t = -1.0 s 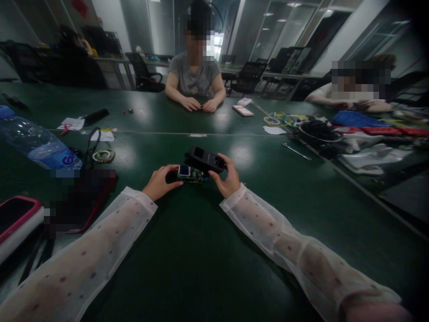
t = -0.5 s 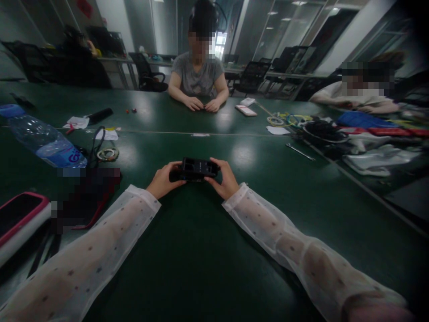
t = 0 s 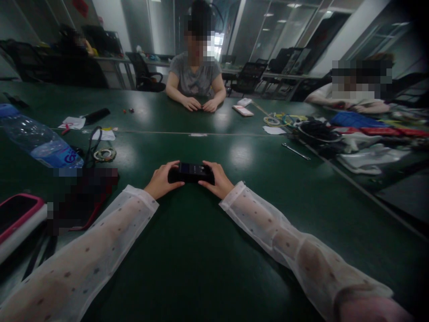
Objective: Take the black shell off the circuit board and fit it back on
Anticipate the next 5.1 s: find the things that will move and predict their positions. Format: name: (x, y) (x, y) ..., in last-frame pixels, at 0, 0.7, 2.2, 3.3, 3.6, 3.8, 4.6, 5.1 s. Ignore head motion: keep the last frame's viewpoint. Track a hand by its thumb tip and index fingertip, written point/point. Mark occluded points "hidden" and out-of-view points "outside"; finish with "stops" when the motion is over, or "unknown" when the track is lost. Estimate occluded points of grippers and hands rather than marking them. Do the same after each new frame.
black plastic shell: (195, 172) (194, 171) (191, 169) (169, 160) (169, 160) (169, 160) (189, 162) (190, 170)
left hand: (183, 183)/(180, 161) (184, 182)/(181, 167) (184, 182)/(183, 165) (170, 168)/(162, 157) (169, 168)/(162, 156) (170, 168)/(162, 156) (182, 175)/(178, 156) (186, 181)/(184, 163)
right hand: (201, 182)/(202, 162) (206, 176)/(211, 162) (211, 176)/(209, 164) (210, 176)/(207, 167) stops

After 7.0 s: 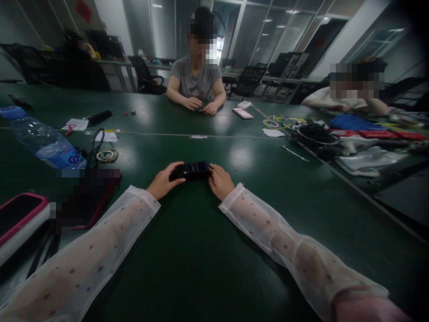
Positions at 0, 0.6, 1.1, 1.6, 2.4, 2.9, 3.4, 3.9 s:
black plastic shell: (190, 171) (190, 170) (188, 162) (167, 156) (170, 160) (170, 160) (173, 155) (181, 155)
left hand: (184, 180)/(184, 163) (183, 179)/(182, 164) (181, 174)/(176, 158) (168, 166)/(158, 154) (170, 169)/(162, 157) (170, 169)/(163, 157) (171, 166)/(162, 152) (176, 169)/(168, 153)

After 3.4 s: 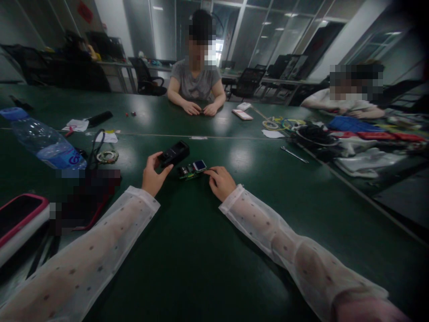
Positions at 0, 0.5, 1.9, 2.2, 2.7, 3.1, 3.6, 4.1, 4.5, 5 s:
black plastic shell: (173, 156) (182, 156) (193, 171) (193, 171) (193, 171) (192, 171) (191, 172) (189, 163) (173, 153) (173, 162)
left hand: (172, 167)/(163, 153) (176, 170)/(168, 154) (190, 182)/(187, 167) (189, 183)/(187, 167) (187, 182)/(187, 165) (185, 182)/(185, 164) (185, 181)/(184, 164) (183, 174)/(177, 158) (170, 166)/(160, 153) (172, 170)/(164, 159)
right hand: (212, 178)/(204, 172) (216, 175)/(207, 174) (219, 173)/(212, 175) (216, 175)/(214, 168) (213, 176)/(212, 167) (214, 176)/(213, 168) (214, 175)/(212, 168) stops

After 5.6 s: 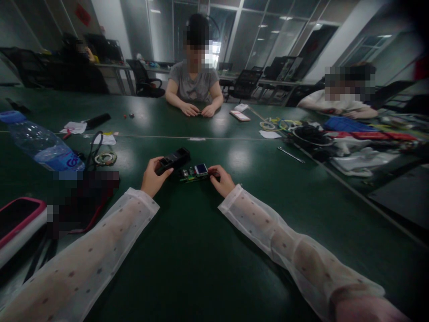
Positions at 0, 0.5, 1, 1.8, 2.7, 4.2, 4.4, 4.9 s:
black plastic shell: (172, 161) (187, 163) (191, 170) stops
left hand: (172, 170)/(164, 158) (179, 176)/(174, 160) (184, 181)/(180, 164) (185, 185)/(184, 168) stops

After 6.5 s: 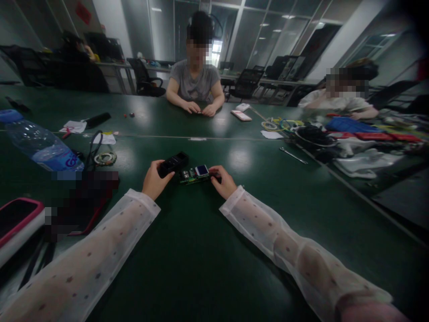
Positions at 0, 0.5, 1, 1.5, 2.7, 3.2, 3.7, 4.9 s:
black plastic shell: (172, 165) (173, 164) (173, 164) (173, 164) (173, 165) (173, 165) (180, 157) (196, 170)
left hand: (173, 173)/(165, 162) (173, 173)/(165, 162) (173, 173)/(165, 162) (173, 173)/(165, 162) (173, 173)/(165, 162) (173, 173)/(166, 162) (175, 171)/(166, 157) (187, 182)/(184, 164)

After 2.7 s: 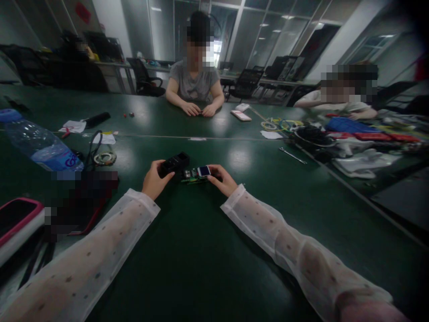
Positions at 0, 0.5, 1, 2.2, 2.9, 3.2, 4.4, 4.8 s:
black plastic shell: (173, 165) (173, 165) (179, 157) (196, 170) (193, 174) (193, 174) (178, 158) (177, 158)
left hand: (173, 173)/(165, 162) (173, 173)/(166, 162) (174, 171)/(166, 157) (186, 182)/(184, 164) (187, 185)/(186, 169) (187, 185)/(185, 168) (175, 168)/(168, 157) (173, 167)/(167, 157)

